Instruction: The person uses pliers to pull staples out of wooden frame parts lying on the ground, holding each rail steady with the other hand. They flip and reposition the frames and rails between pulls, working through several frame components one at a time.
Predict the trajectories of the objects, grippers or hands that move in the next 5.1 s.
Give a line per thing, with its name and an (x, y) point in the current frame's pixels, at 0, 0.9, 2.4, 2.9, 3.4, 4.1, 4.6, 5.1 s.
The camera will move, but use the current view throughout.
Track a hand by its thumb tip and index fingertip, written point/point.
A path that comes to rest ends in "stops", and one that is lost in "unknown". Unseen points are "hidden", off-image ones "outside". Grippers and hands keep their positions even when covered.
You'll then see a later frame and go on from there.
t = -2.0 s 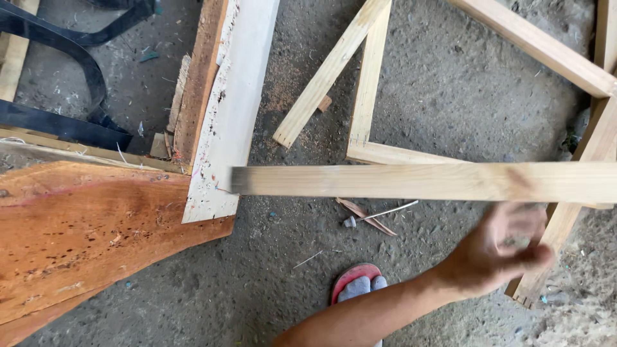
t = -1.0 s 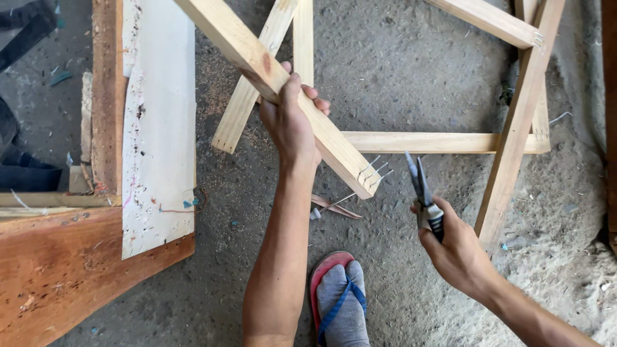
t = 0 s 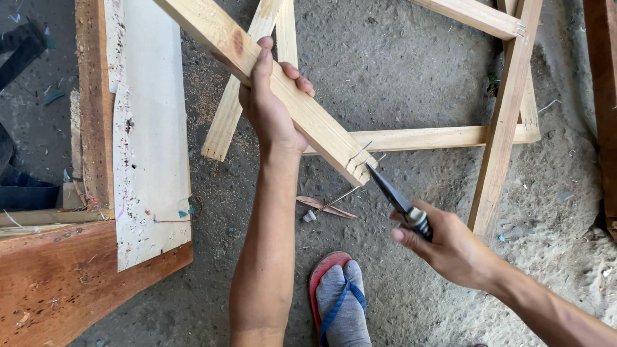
blue-handled long-nose pliers: (409, 212) (391, 243) (419, 206) (396, 248) (391, 253) (427, 208) (412, 261) (411, 258)
short pale wooden slat with a knot: (251, 60) (313, 54) (281, 48) (303, 55) (326, 44) (299, 46) (294, 51) (330, 54)
left hand: (265, 55)/(273, 39) (321, 53)/(323, 39) (305, 48)/(301, 24) (320, 62)/(323, 36) (345, 65)/(351, 42) (324, 46)/(319, 21) (308, 60)/(311, 29) (351, 63)/(353, 48)
right hand: (391, 234)/(398, 228) (427, 247)/(388, 280) (398, 230)/(412, 228) (391, 268)/(384, 276) (393, 258)/(376, 274) (410, 222)/(421, 209) (406, 287)/(401, 292) (424, 291)/(387, 293)

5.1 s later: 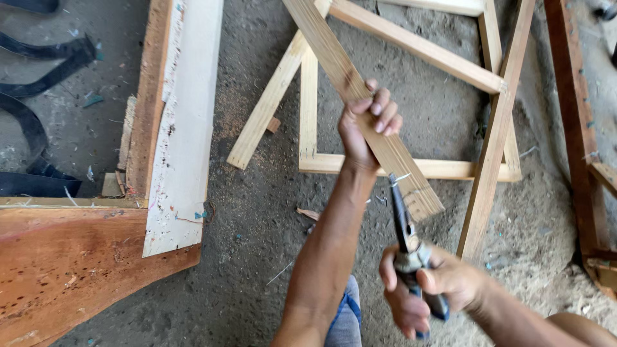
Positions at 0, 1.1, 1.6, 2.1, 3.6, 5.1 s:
blue-handled long-nose pliers: (411, 254) (407, 243) (409, 236) (407, 270) (420, 249) (376, 239)
short pale wooden slat with a knot: (351, 89) (314, 85) (314, 85) (341, 89) (248, 287) (249, 275)
left hand: (368, 97)/(370, 86) (337, 97)/(338, 75) (339, 96)/(340, 77) (347, 93)/(357, 78) (227, 333)/(201, 301) (345, 152)/(338, 144)
right hand: (421, 280)/(389, 285) (395, 260)/(377, 247) (389, 255)/(386, 251) (425, 281)/(404, 292) (410, 267)/(417, 264) (383, 203)/(386, 196)

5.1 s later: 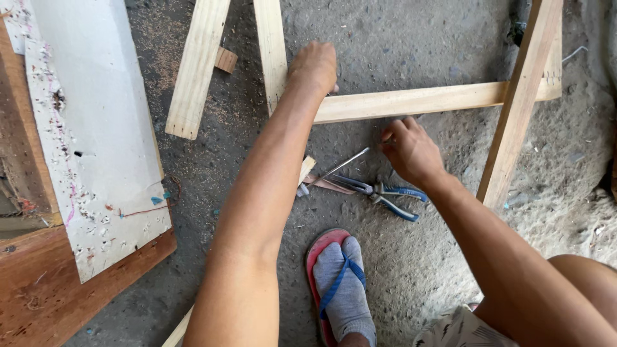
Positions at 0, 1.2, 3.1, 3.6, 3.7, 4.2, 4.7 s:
left hand: (331, 84)/(321, 74) (339, 68)/(339, 71) (391, 186)/(373, 192) outside outside (172, 279)/(158, 267) (210, 109)/(152, 82)
right hand: (384, 148)/(387, 137) (389, 124)/(393, 133) (398, 136)/(394, 126) unknown

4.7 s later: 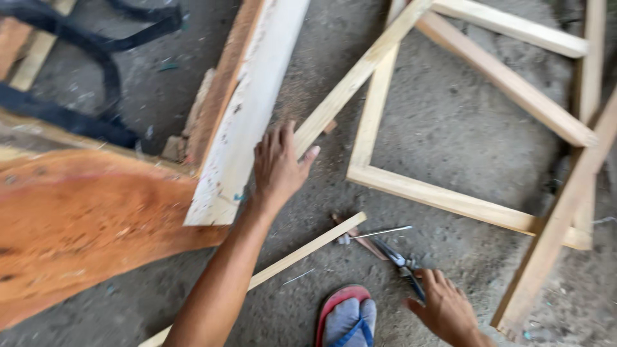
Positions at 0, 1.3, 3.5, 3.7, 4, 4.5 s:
long pale wooden rail: (400, 27) (415, 24) (340, 63) (346, 59) (348, 63) (354, 65)
short pinkish wooden crossbar: (506, 81) (523, 69) (467, 27) (479, 47) (502, 50) (471, 74)
long tan wooden rail: (588, 164) outside hidden (569, 206) (600, 243) (579, 159)
left hand: (315, 149)/(290, 120) (327, 134)/(323, 132) (306, 187)/(318, 188) (311, 184)/(327, 190) (327, 199)/(338, 195) (324, 192)/(343, 181)
right hand: (407, 301)/(419, 270) (534, 248)/(570, 256) unknown

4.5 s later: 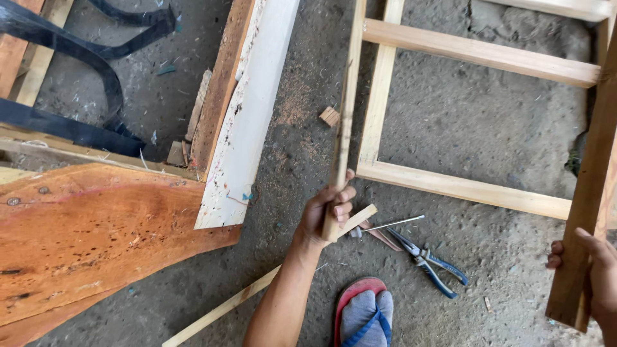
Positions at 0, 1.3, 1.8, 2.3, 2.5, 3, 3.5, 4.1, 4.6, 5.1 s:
long pale wooden rail: (355, 53) (363, 27) (367, 51) (369, 61) (368, 60) (368, 58) (371, 73) (383, 59) (377, 68) (403, 74)
short pinkish wooden crossbar: (480, 53) (528, 9) (488, 58) (473, 79) (478, 73) (468, 71) (462, 77) (480, 74) (477, 79) (481, 69)
long tan wooden rail: (602, 135) outside outside (590, 122) (614, 117) (586, 116) (577, 121) (615, 122) (603, 123) (558, 134)
left hand: (332, 187)/(351, 175) (330, 208)/(318, 196) (341, 226)/(328, 214) (331, 222)/(347, 222) (338, 224)/(347, 222) (340, 223)/(340, 222) (371, 233)/(366, 239) (335, 235)/(338, 231) (341, 235)/(341, 234) (370, 241)/(366, 243)
right hand: (576, 231)/(564, 234) (613, 243)/outside (613, 254)/(596, 273) (576, 264)/(543, 261) (605, 284)/(562, 242) (543, 257)/(537, 259) (512, 254)/(509, 258) outside/(580, 270) (544, 278)/(539, 286) (529, 307)/(557, 313)

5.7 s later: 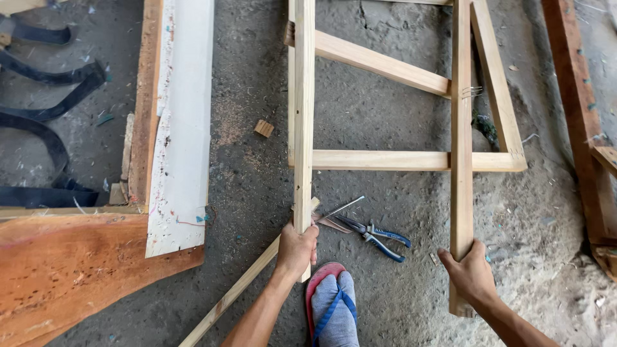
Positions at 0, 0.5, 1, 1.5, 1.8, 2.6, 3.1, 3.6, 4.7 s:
blue-handled long-nose pliers: (368, 232) (368, 232) (368, 232) (368, 232) (368, 232) (370, 235) (379, 236) (398, 233) (485, 236)
long pale wooden rail: (305, 67) (299, 83) (298, 86) (307, 89) (314, 82) (302, 86) (222, 107) (224, 98) (224, 98)
short pinkish wooden crossbar: (371, 61) (365, 84) (365, 84) (365, 84) (365, 84) (365, 84) (365, 84) (365, 84) (358, 87)
left hand: (317, 228)/(317, 229) (326, 239)/(329, 252) (329, 248)/(331, 246) (313, 249)/(295, 241) (330, 257)/(298, 242) (333, 267)/(332, 266) (248, 255)/(244, 258) (257, 209)/(236, 193) (339, 91)/(341, 77)
right hand: (440, 249)/(470, 243) (290, 210)/(313, 203) (302, 220)/(304, 223) (294, 219)/(292, 207) (312, 214)/(301, 212) (373, 250)/(380, 224) (386, 253)/(392, 232) (392, 250)/(392, 249) (473, 248)/(480, 254)

